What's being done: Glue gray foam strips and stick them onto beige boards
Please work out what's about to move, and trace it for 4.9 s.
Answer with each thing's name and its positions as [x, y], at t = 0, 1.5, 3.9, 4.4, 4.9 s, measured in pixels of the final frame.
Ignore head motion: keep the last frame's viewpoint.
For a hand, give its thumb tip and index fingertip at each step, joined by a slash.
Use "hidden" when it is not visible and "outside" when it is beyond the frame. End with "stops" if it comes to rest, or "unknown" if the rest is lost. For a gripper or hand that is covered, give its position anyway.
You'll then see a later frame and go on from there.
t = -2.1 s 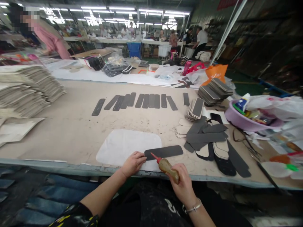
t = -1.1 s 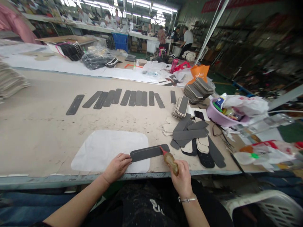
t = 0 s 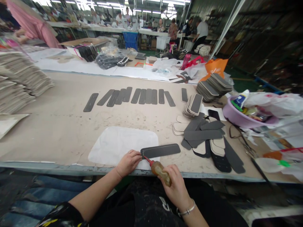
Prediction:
glue squeeze bottle with red nozzle: [160, 172] [192, 164] hidden [222, 207] outside
gray foam strip: [160, 151] [162, 150] [67, 107] hidden hidden
left hand: [141, 159]/[143, 159] [141, 159]/[144, 159] [78, 120]/[76, 120] unknown
right hand: [163, 176]/[162, 174] [193, 166]/[196, 164] unknown

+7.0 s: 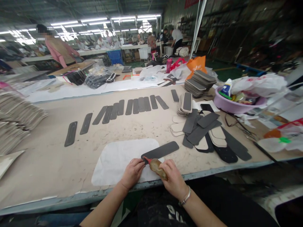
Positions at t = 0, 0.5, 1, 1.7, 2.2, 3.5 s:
glue squeeze bottle with red nozzle: [157, 168] [183, 158] [168, 164] [166, 172] [187, 162] [193, 159]
right hand: [164, 173]/[160, 171] [186, 162]/[185, 158] [172, 168]/[172, 165] [169, 176]/[167, 174] [189, 166]/[189, 161] [193, 162]/[195, 158]

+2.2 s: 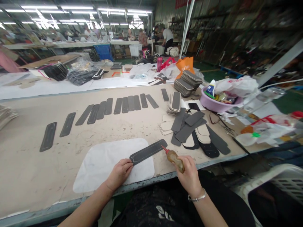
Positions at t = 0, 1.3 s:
right hand: [176, 164]/[176, 159] [180, 159]/[181, 155]

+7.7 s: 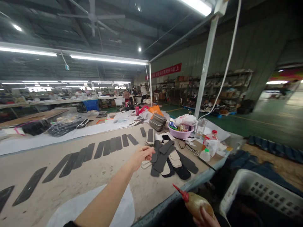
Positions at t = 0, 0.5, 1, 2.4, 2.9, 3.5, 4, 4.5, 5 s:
glue squeeze bottle with red nozzle: hidden hidden [196, 202] [122, 215] [150, 197] [128, 211] [127, 222] [154, 200] [133, 215]
gray foam strip: [166, 147] [167, 145] [161, 158] [129, 197] stops
left hand: [155, 148]/[153, 154] [162, 147]/[160, 150] [148, 158]/[146, 161] [103, 225]/[108, 220] [103, 225]/[108, 220] [103, 226]/[108, 221] [103, 224]/[108, 220] [104, 224]/[109, 220] [106, 221]/[109, 222]

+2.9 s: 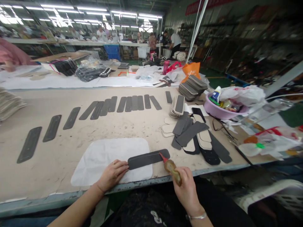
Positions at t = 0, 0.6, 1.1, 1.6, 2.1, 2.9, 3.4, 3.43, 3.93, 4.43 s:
glue squeeze bottle with red nozzle: [172, 170] [149, 175] [148, 183] [176, 175] [153, 178] [164, 174] [180, 165] [181, 165] [184, 174] [176, 175]
right hand: [175, 175]/[174, 172] [154, 178]/[153, 176] [151, 187]/[149, 185] [178, 180]/[180, 175] [158, 182]/[154, 180] [169, 179]/[167, 176] [182, 168]/[183, 164] [182, 169]/[183, 165] [185, 177]/[188, 174] [178, 177]/[180, 174]

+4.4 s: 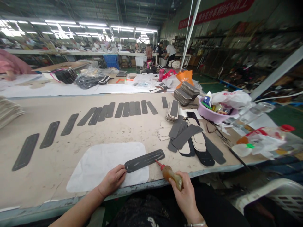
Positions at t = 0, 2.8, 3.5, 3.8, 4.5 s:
glue squeeze bottle with red nozzle: [171, 176] [234, 198] [234, 198] [234, 197] [194, 187]
gray foam strip: [145, 161] hidden hidden hidden [36, 167]
gray foam strip: [176, 127] [176, 127] [177, 125] [177, 125] [149, 161]
left hand: [124, 173]/[128, 174] [140, 142]/[140, 140] [176, 137]/[174, 137] [173, 132]/[173, 133] [127, 172]/[131, 170]
right hand: [173, 178]/[175, 175] [242, 204]/[236, 192] [245, 206]/[239, 194] [244, 205]/[240, 193] [197, 191]/[201, 183]

